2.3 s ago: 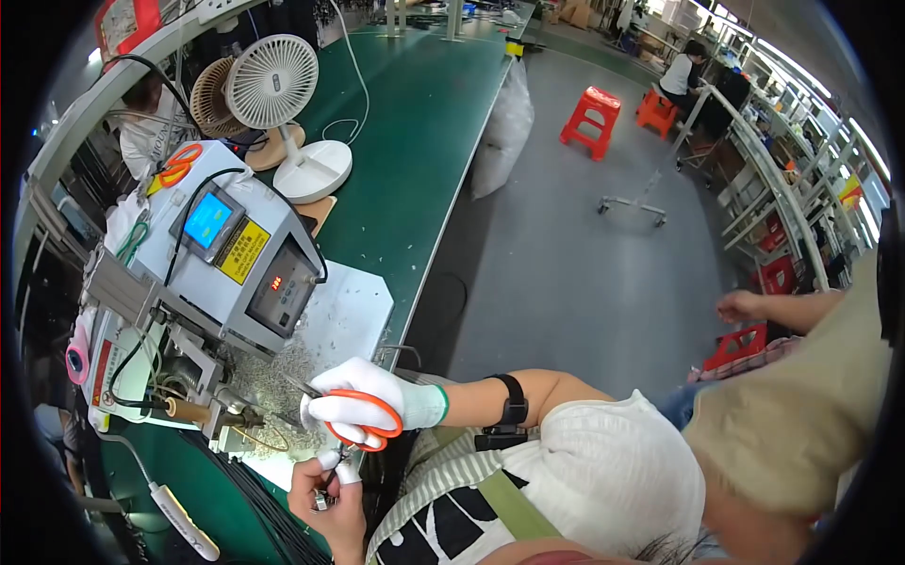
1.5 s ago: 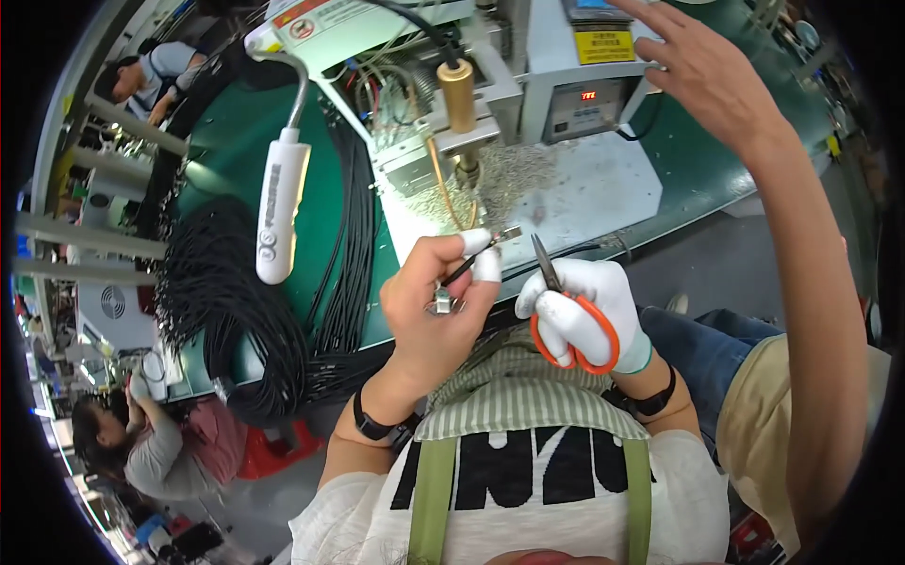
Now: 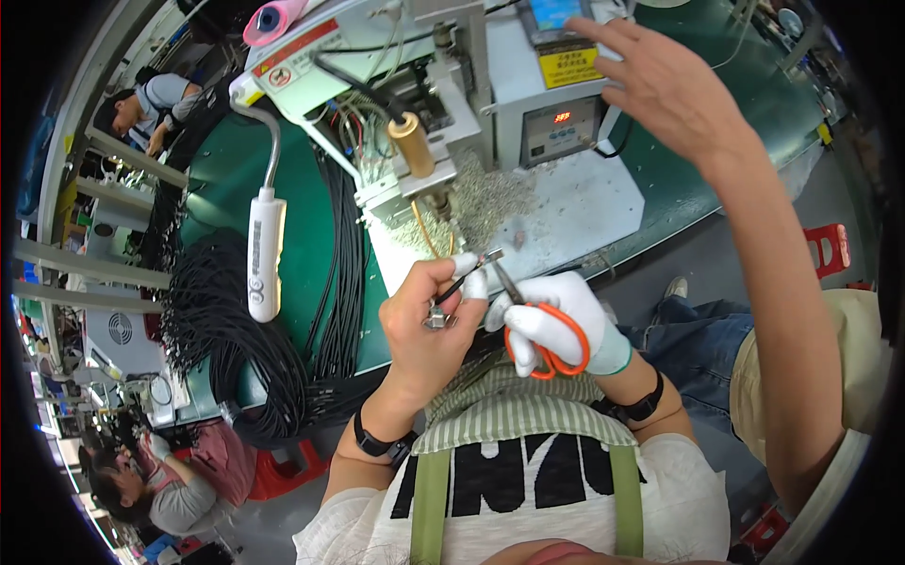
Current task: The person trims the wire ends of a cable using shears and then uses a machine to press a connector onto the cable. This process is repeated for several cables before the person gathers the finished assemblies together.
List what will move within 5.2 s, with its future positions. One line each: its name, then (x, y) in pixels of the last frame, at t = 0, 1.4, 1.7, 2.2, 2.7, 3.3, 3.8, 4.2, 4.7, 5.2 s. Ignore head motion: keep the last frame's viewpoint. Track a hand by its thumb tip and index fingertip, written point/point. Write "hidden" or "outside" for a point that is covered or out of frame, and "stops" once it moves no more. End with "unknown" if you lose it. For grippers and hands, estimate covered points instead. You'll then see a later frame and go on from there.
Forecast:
orange-handled shears: (530, 316) (571, 306) (591, 293) (594, 285) (592, 289) (598, 295) (598, 299) stops
bunch of black cables with metal connectors: (444, 299) (465, 264) (465, 266) (466, 265) (462, 290) (466, 299) (465, 300) (464, 301) (464, 302) (463, 294)
left hand: (474, 291)/(460, 265) (497, 248)/(498, 216) (494, 248)/(503, 219) (491, 252)/(506, 219) (483, 267)/(505, 233) (488, 279)/(518, 242) (486, 284)/(520, 241) (486, 280)/(516, 241) (485, 280)/(514, 242) (486, 273)/(510, 236)
right hand: (515, 312)/(504, 329) (557, 311)/(540, 320) (577, 300)/(560, 310) (580, 297)/(563, 311) (577, 303)/(564, 319) (580, 312)/(572, 328) (582, 319)/(570, 332) (585, 318)/(571, 333) (582, 318)/(569, 333) (572, 310)/(567, 331)

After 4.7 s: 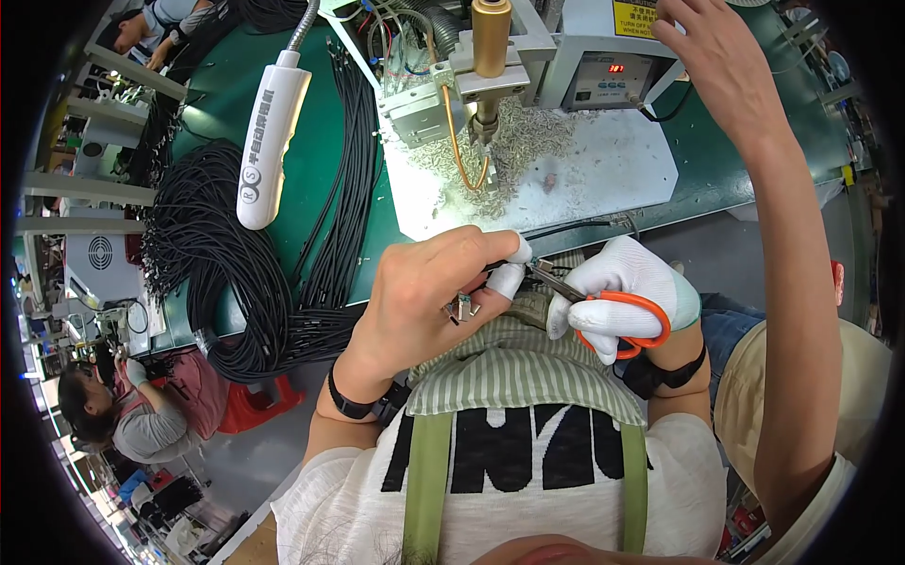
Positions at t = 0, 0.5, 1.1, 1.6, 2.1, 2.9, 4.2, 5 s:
orange-handled shears: (595, 299) (591, 297) (606, 303) (606, 219) (619, 208) (565, 275) (540, 272) (550, 279)
bunch of black cables with metal connectors: (464, 301) (463, 293) (443, 282) (443, 251) (445, 249) (393, 254) (466, 228) (434, 269)
left hand: (485, 279)/(514, 240) (486, 273)/(510, 235) (481, 263)/(478, 235) (474, 239)/(470, 216) (478, 237)/(474, 217) (422, 228)/(423, 201) (494, 198)/(522, 206) (481, 259)/(472, 233)
right hand: (583, 316)/(569, 331) (572, 309)/(567, 330) (596, 288)/(562, 312) (602, 194)/(565, 209) (621, 188)/(584, 202) (547, 252)/(544, 257) (529, 252)/(533, 234) (521, 245)/(529, 227)

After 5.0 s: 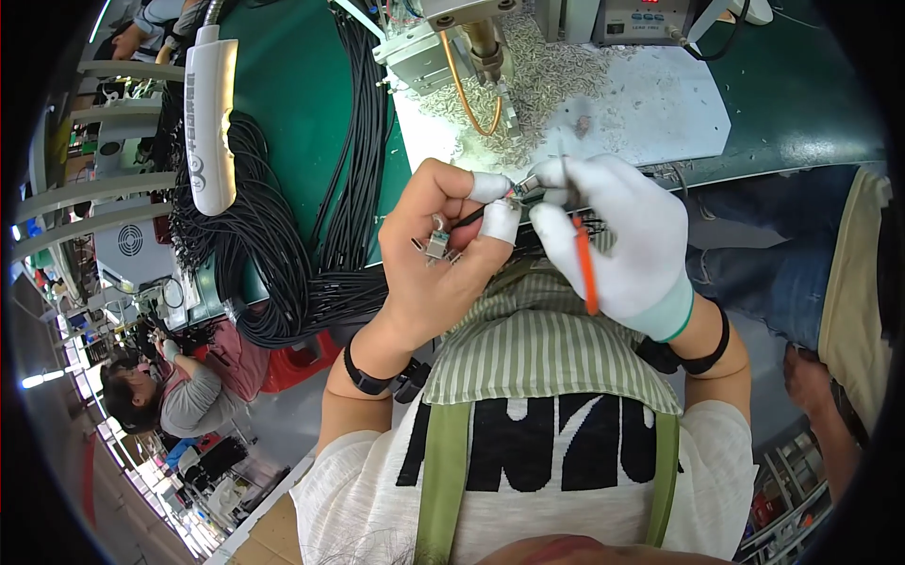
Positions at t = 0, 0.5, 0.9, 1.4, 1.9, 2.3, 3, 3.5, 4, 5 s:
orange-handled shears: (581, 240) (575, 251) (555, 238) (607, 202) (539, 106) (538, 102) (536, 107) (561, 132) (548, 246) (559, 248)
bunch of black cables with metal connectors: (452, 229) (477, 252) (474, 218) (434, 235) (439, 214) (453, 221) (454, 234) (473, 250) (492, 253) (464, 226)
left hand: (506, 216)/(492, 188) (512, 216)/(511, 197) (516, 212)/(504, 189) (466, 183)/(470, 175) (464, 134)/(463, 135) (477, 136)/(470, 124) (473, 143)/(466, 124) (463, 169)/(477, 160) (529, 240)/(543, 213) (512, 210)/(504, 189)
right hand: (547, 201)/(556, 180) (542, 249)/(556, 254) (552, 209)/(557, 202) (575, 191)/(582, 216) (498, 107)/(526, 133) (504, 110)/(526, 133) (517, 154)/(509, 146) (541, 144)/(549, 169) (544, 237)/(550, 208) (557, 232)/(560, 200)

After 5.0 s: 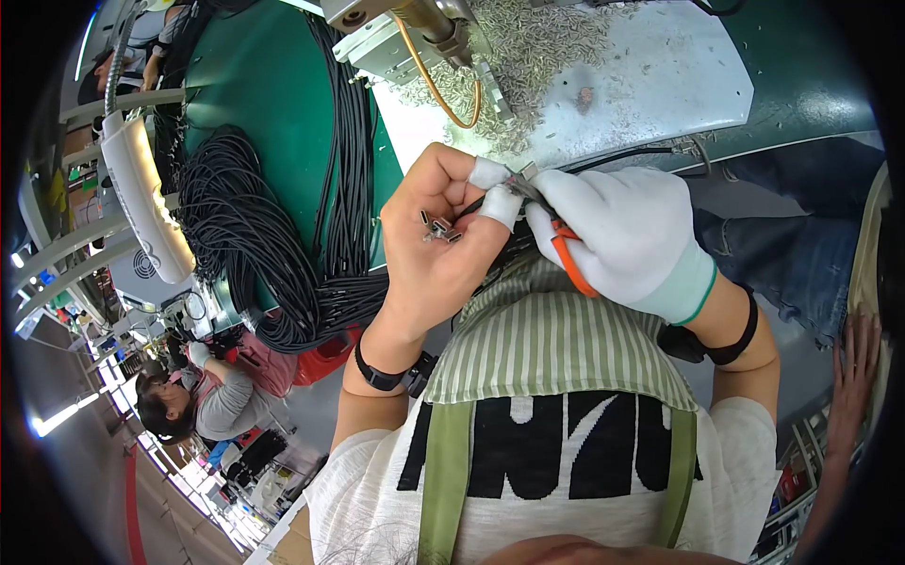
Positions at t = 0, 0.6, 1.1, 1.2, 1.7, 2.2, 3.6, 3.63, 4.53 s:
orange-handled shears: (559, 233) (574, 227) (557, 213) (559, 206) (574, 214) (538, 68) (531, 73) (533, 75) (529, 65)
bunch of black cables with metal connectors: (455, 220) (458, 233) (466, 215) (471, 208) (465, 187) (447, 200) (451, 214) (450, 215) (464, 232)
left hand: (505, 198)/(493, 179) (506, 188)/(500, 166) (513, 188)/(498, 165) (520, 183)/(506, 161) (510, 166)/(501, 153) (459, 98)/(463, 104) (463, 125)/(462, 118) (463, 127)/(461, 120) (474, 121)/(452, 108)
right hand: (557, 216)/(555, 183) (547, 223)/(549, 199) (548, 182)/(555, 168) (555, 172)/(563, 158) (558, 197)/(567, 196) (500, 77)/(528, 103) (497, 92)/(525, 119) (498, 94)/(526, 121) (491, 87)/(515, 103)

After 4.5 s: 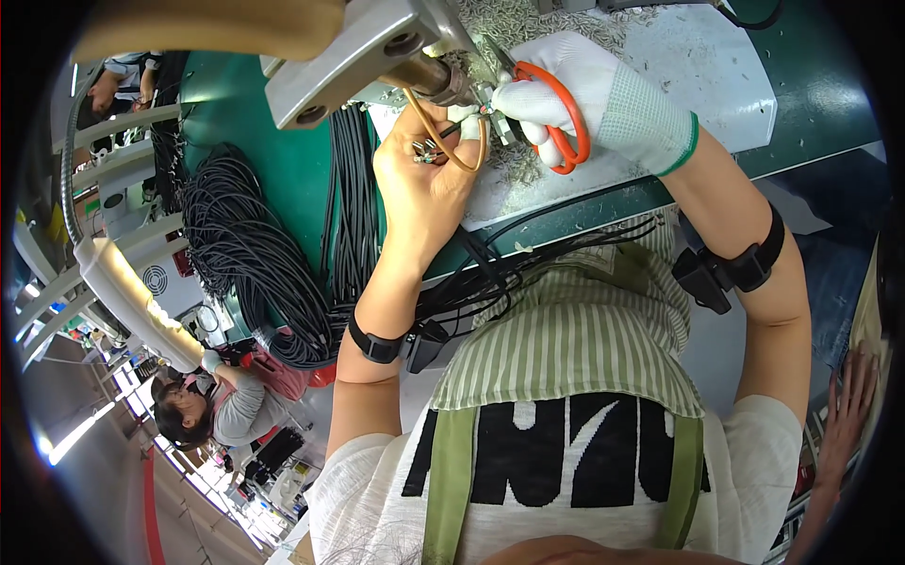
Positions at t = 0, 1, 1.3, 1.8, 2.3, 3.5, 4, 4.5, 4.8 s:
orange-handled shears: (532, 78) (529, 84) (530, 88) (602, 223) (613, 286) (585, 253) (629, 218) (584, 265) (580, 268)
bunch of black cables with metal connectors: (472, 244) (466, 253) (465, 249) (428, 244) (439, 259) (518, 236) (514, 260) (478, 245) (486, 262)
left hand: (479, 133)/(456, 120) (477, 134)/(461, 126) (470, 141)/(462, 131) (477, 224)/(478, 205) (495, 259)/(498, 234) (542, 238)/(539, 189) (562, 261)/(552, 209) (528, 229)/(516, 201) (518, 244)/(519, 217)
right hand: (494, 103)/(519, 116) (502, 124)/(525, 129) (491, 107)/(528, 128) (563, 242)/(565, 243) (584, 319)/(619, 298) (558, 259)/(576, 220) (601, 228)/(585, 217) (563, 256)/(566, 239) (555, 263)/(563, 251)

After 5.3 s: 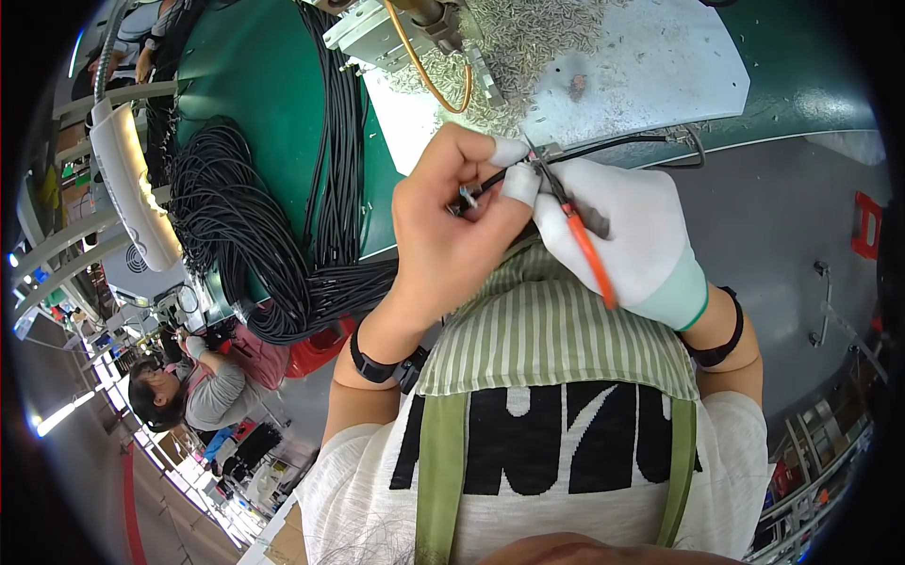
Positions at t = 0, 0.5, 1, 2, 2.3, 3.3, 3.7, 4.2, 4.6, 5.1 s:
orange-handled shears: (571, 216) (599, 125) (521, 56) (523, 65) (528, 66) (611, 180) (614, 234) (576, 220) (632, 225) (584, 216)
bunch of black cables with metal connectors: (474, 194) (445, 212) (439, 197) (432, 200) (443, 199) (489, 265) (506, 284) (467, 193) (459, 178) (474, 183)
left hand: (524, 175)/(511, 157) (458, 143)/(457, 127) (457, 96)/(456, 72) (458, 107)/(458, 89) (433, 115)/(448, 102) (547, 237)/(566, 215) (553, 285)/(576, 279) (514, 181)/(507, 158) (507, 157)/(490, 137) (531, 166)/(520, 144)
right hand: (556, 209)/(558, 194) (571, 123)/(579, 153) (482, 67)/(513, 97) (483, 87)/(509, 103) (493, 89)/(516, 101) (587, 190)/(578, 226) (582, 265)/(582, 271) (572, 198)/(579, 171) (592, 200)/(597, 157) (549, 229)/(553, 210)

